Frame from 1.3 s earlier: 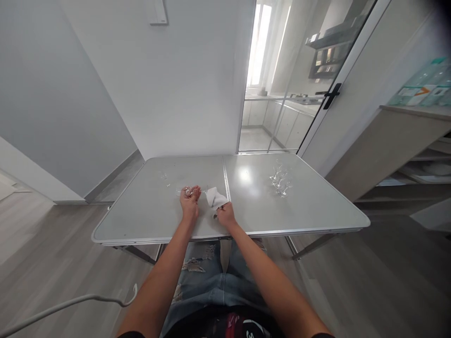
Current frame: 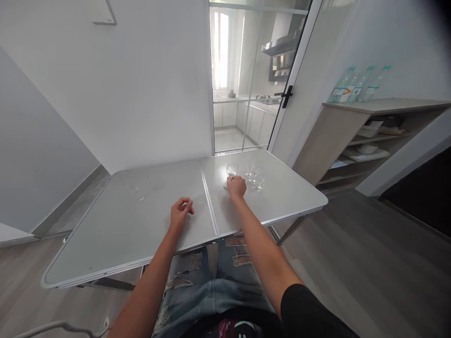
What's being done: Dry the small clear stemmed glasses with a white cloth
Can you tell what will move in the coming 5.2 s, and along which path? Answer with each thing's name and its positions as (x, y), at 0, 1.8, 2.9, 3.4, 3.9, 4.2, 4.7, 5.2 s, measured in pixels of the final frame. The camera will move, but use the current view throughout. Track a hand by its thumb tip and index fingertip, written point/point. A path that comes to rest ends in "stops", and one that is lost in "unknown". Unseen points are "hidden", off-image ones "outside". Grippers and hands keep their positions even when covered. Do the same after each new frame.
white cloth: (230, 182) (219, 195) (216, 200) (211, 197) (209, 202) stops
small clear stemmed glass: (138, 192) (138, 192) (183, 192) (203, 201) stops
left hand: (192, 202)/(191, 200) (158, 197)/(153, 199) (183, 197)/(182, 195) (199, 207)/(198, 199) (199, 211)/(200, 201) (201, 208)/(199, 201) (203, 210)/(200, 206) (202, 209)/(200, 206)
right hand: (229, 178)/(229, 182) (224, 190)/(224, 188) (219, 189)/(219, 188) (211, 196)/(213, 196) (209, 209)/(212, 197) (211, 198)/(213, 190) (213, 196)/(212, 196) (213, 195)/(212, 194)

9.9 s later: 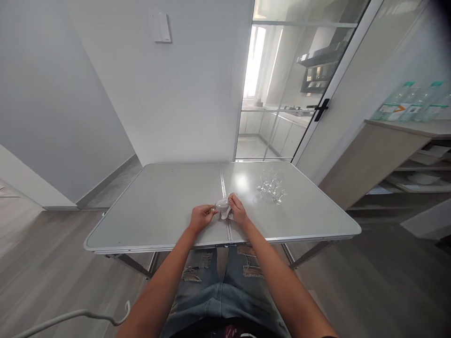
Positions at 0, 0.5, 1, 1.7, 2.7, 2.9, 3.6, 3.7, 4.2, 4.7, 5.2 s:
white cloth: (225, 208) (226, 206) (227, 206) (229, 200) (220, 206) (221, 199) (220, 202) (220, 202) (225, 200) (209, 199) (219, 202)
small clear stemmed glass: (221, 207) (221, 205) (222, 205) (217, 197) (217, 205) (218, 201) (217, 204) (217, 204) (221, 204) (208, 200) (217, 205)
left hand: (217, 210)/(216, 210) (217, 210)/(216, 209) (217, 210)/(216, 208) (212, 205)/(211, 203) (212, 211)/(215, 216) (213, 206)/(214, 207) (211, 207)/(212, 213) (211, 208)/(212, 214) (216, 211)/(217, 208) (207, 208)/(208, 212) (215, 212)/(214, 215)
right hand: (230, 199)/(231, 205) (232, 198)/(234, 203) (234, 196)/(234, 199) (236, 194)/(235, 191) (227, 213)/(221, 193) (223, 203)/(222, 193) (222, 208)/(221, 195) (222, 209)/(221, 195) (220, 202)/(224, 196) (220, 209)/(209, 208) (215, 202)/(220, 204)

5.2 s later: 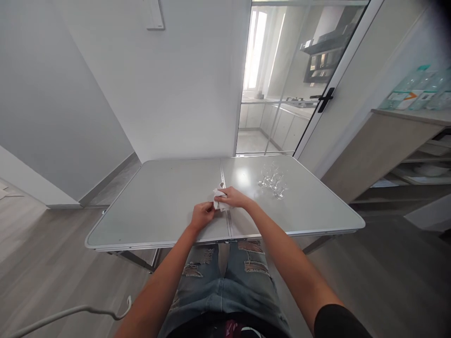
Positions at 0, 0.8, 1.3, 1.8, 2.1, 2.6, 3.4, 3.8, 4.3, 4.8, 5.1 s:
white cloth: (219, 199) (225, 191) (219, 192) (219, 192) (220, 197) (228, 200) (216, 197) (224, 193) (226, 193) (225, 201) (222, 201)
small clear stemmed glass: (217, 202) (212, 194) (216, 198) (216, 198) (218, 201) (220, 199) (215, 199) (218, 198) (216, 196) (216, 194) (219, 198)
left hand: (215, 208)/(214, 212) (208, 199)/(208, 200) (210, 209)/(211, 212) (210, 206)/(212, 207) (215, 210)/(215, 213) (215, 204)/(214, 203) (210, 206)/(213, 205) (214, 204)/(213, 205) (211, 201)/(210, 201) (215, 202)/(216, 199) (218, 204)/(219, 211)
right hand: (215, 199)/(219, 200) (217, 202)/(216, 188) (216, 207)/(210, 198) (217, 207)/(211, 197) (219, 204)/(216, 201) (222, 202)/(223, 200) (218, 208)/(212, 204) (221, 199)/(222, 196) (224, 198)/(228, 201) (223, 197)/(226, 195) (220, 202)/(224, 195)

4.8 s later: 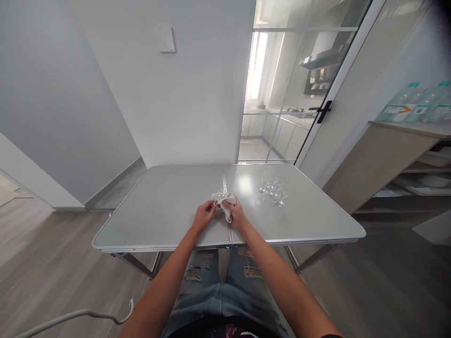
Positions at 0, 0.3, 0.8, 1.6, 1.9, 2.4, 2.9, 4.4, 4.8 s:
white cloth: (226, 206) (224, 205) (231, 202) (224, 203) (223, 204) (228, 202) (230, 204) (229, 197) (220, 206)
small clear stemmed glass: (218, 199) (221, 203) (224, 201) (225, 190) (228, 193) (226, 197) (226, 199) (224, 193) (224, 191)
left hand: (217, 207)/(218, 204) (219, 209)/(220, 216) (221, 210)/(222, 207) (216, 205)/(217, 201) stops
right hand: (224, 202)/(227, 200) (222, 206)/(225, 200) (226, 201)/(229, 200) (229, 197)/(224, 199) (222, 204)/(224, 196) (229, 200)/(229, 197) (226, 201)/(229, 194) (230, 191)/(231, 186) (219, 199)/(221, 201)

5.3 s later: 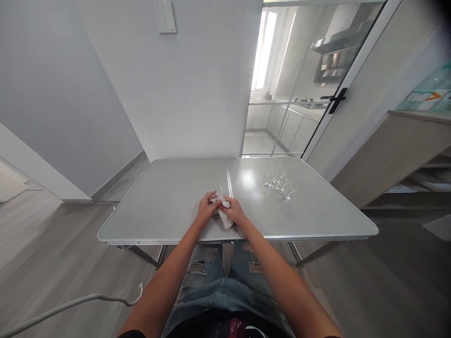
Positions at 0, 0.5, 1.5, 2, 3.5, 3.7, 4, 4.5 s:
white cloth: (225, 213) (221, 205) (221, 202) (222, 202) (221, 205) (220, 207) (228, 212) (228, 219)
small clear stemmed glass: (216, 197) (205, 194) (204, 197) (202, 196) (201, 196) (199, 196) (201, 195) (218, 197)
left hand: (220, 201)/(217, 193) (212, 197)/(206, 190) (211, 196)/(201, 192) (211, 196)/(202, 192) (211, 197)/(203, 191) (208, 195)/(200, 190) (210, 195)/(202, 188) (221, 205)/(218, 194)
right hand: (218, 206)/(218, 206) (224, 198)/(221, 197) (221, 201)/(220, 197) (221, 200)/(220, 198) (220, 206)/(220, 207) (220, 208)/(221, 210) (226, 199)/(227, 202) (217, 208)/(215, 209)

